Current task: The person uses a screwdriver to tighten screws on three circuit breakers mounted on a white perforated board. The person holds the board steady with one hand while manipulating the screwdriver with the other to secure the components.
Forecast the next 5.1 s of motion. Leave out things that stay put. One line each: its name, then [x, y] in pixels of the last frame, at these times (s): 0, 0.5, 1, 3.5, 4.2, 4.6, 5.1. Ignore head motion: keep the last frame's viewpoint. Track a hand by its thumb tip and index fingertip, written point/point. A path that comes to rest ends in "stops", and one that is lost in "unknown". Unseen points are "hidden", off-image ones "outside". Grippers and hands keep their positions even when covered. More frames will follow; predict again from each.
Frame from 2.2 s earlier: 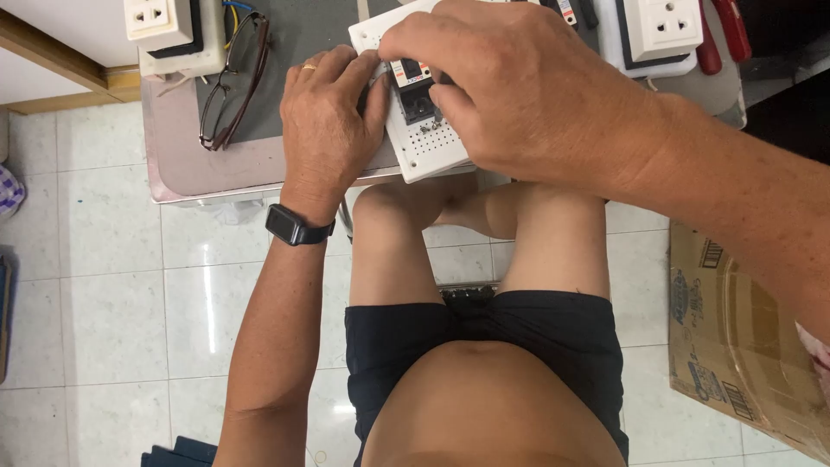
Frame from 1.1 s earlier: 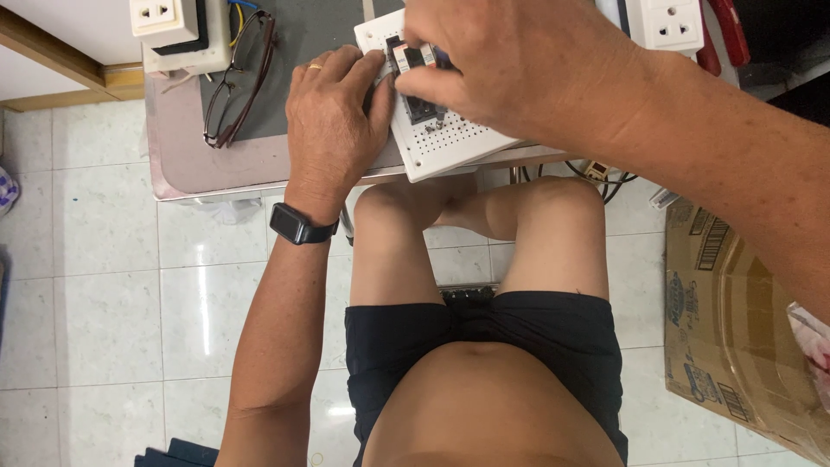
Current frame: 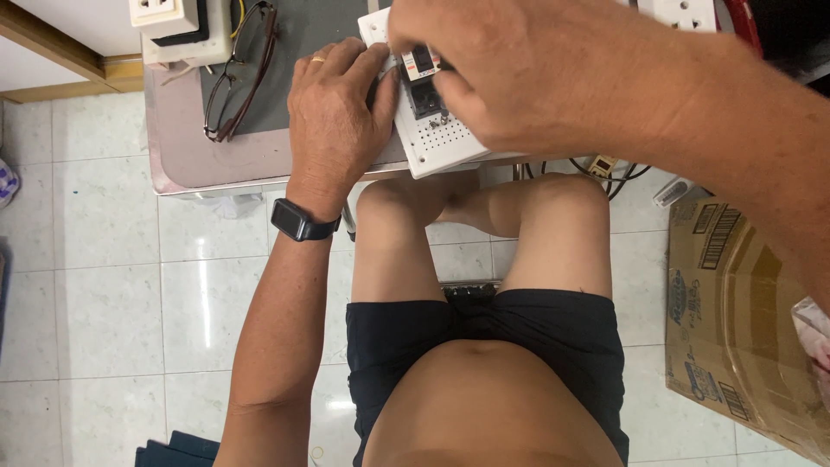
black precision screwdriver with blue cap: hidden hidden hidden [479, 50] [571, 262] [548, 243] [559, 233]
black circuit breaker with white label: [420, 75] [420, 75] [420, 75] [420, 75] [486, 40] [510, 22] [492, 23]
white perforated board: [451, 123] [452, 125] [457, 126] [473, 107] [507, 54] [515, 33] [505, 39]
left hand: [390, 70]/[385, 57] [389, 70]/[382, 56] [389, 70]/[386, 56] [393, 69]/[389, 55] [454, 104]/[429, 5] [471, 101]/[441, 24] [448, 110]/[431, 12]
right hand: [448, 57]/[449, 52] [417, 52]/[452, 44] [470, 55]/[502, 57] [469, 60]/[483, 39] [594, 253]/[585, 257] [573, 236]/[563, 237] [576, 232]/[570, 229]

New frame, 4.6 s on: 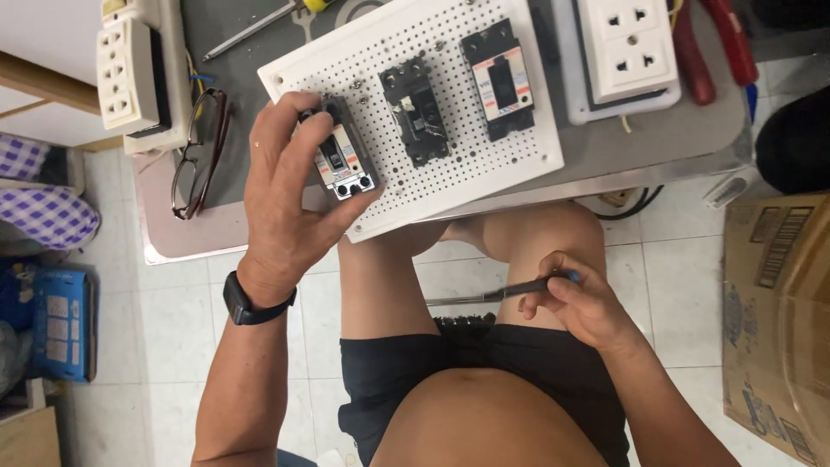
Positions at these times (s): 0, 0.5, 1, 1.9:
black precision screwdriver with blue cap: [525, 288] [533, 280] [609, 92] [486, 78]
left hand: [382, 182]/[329, 122] [368, 188]/[323, 108] [375, 184]/[318, 98] [372, 186]/[328, 104]
right hand: [550, 282]/[543, 280] [551, 279]/[546, 275] [617, 81]/[664, 19] [482, 70]/[463, 59]

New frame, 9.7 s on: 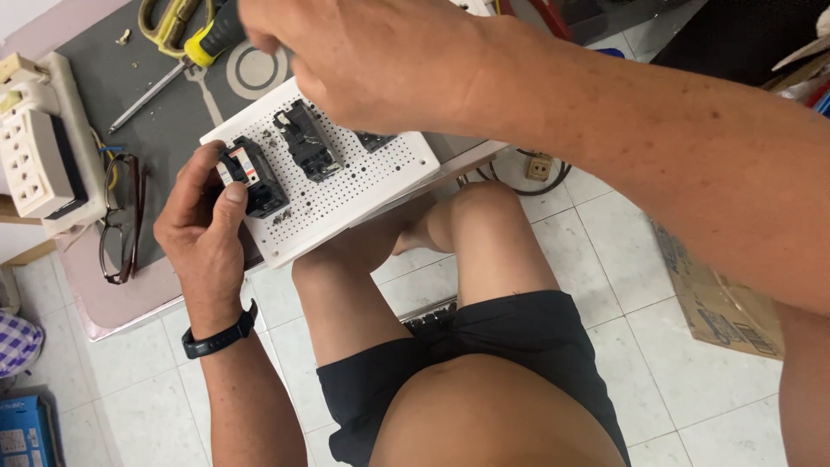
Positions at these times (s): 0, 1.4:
right hand: [308, 49]/[288, 47] [318, 88]/[269, 75]

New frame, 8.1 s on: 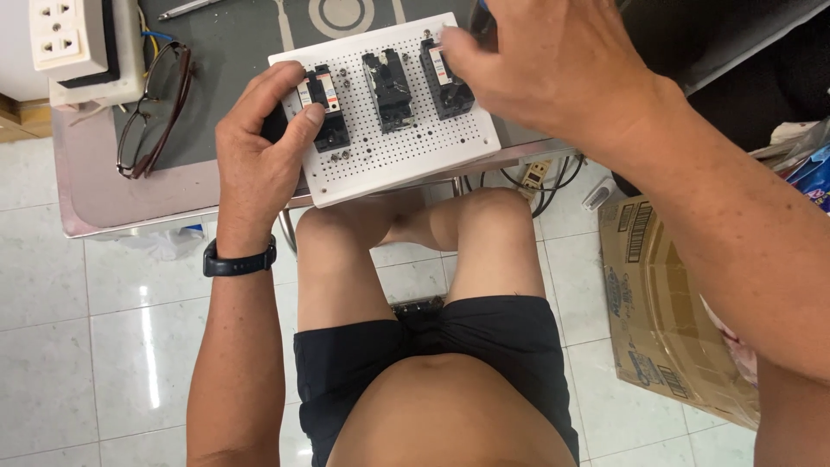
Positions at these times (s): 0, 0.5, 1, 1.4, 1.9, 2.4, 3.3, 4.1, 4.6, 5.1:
black precision screwdriver with blue cap: hidden [484, 23] [482, 23] [471, 37] [451, 72] [433, 86] [436, 86] [460, 95] [478, 101] [477, 109]
left hand: [315, 108]/[305, 71] [316, 107]/[304, 71] [316, 107]/[304, 73] [315, 110]/[306, 73] [315, 108]/[307, 73] [317, 109]/[305, 72] [317, 109]/[305, 72] [317, 108]/[303, 74] [427, 148]/[395, 137] [406, 134]/[395, 134]

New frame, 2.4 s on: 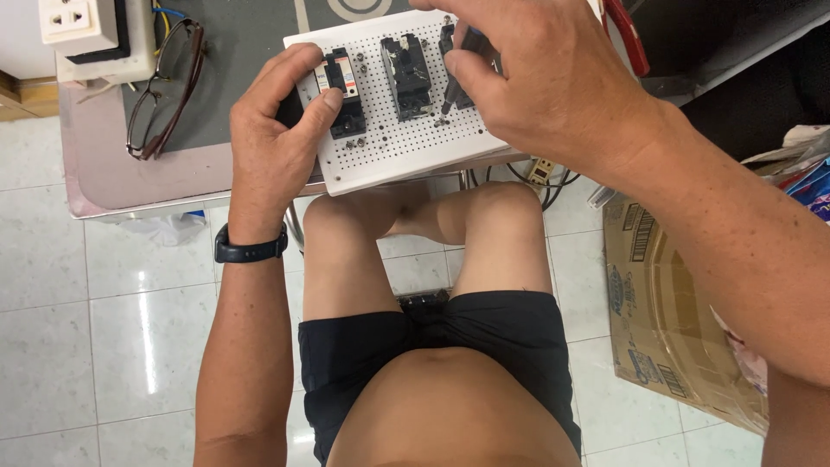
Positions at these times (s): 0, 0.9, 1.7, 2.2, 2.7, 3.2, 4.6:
black precision screwdriver with blue cap: [458, 71] [460, 71] [484, 82] [502, 89] [501, 98] [505, 101] [476, 83]
left hand: [333, 93]/[322, 54] [333, 93]/[322, 54] [333, 92]/[320, 56] [444, 137]/[412, 125] [422, 122]/[411, 122] [429, 133]/[423, 136] [430, 162]/[423, 162]
right hand: [467, 47]/[421, 4] [466, 53]/[429, 6] [502, 71]/[473, 21] [517, 80]/[512, 23] [513, 90]/[512, 36] [521, 75]/[519, 30] [476, 66]/[461, 15]

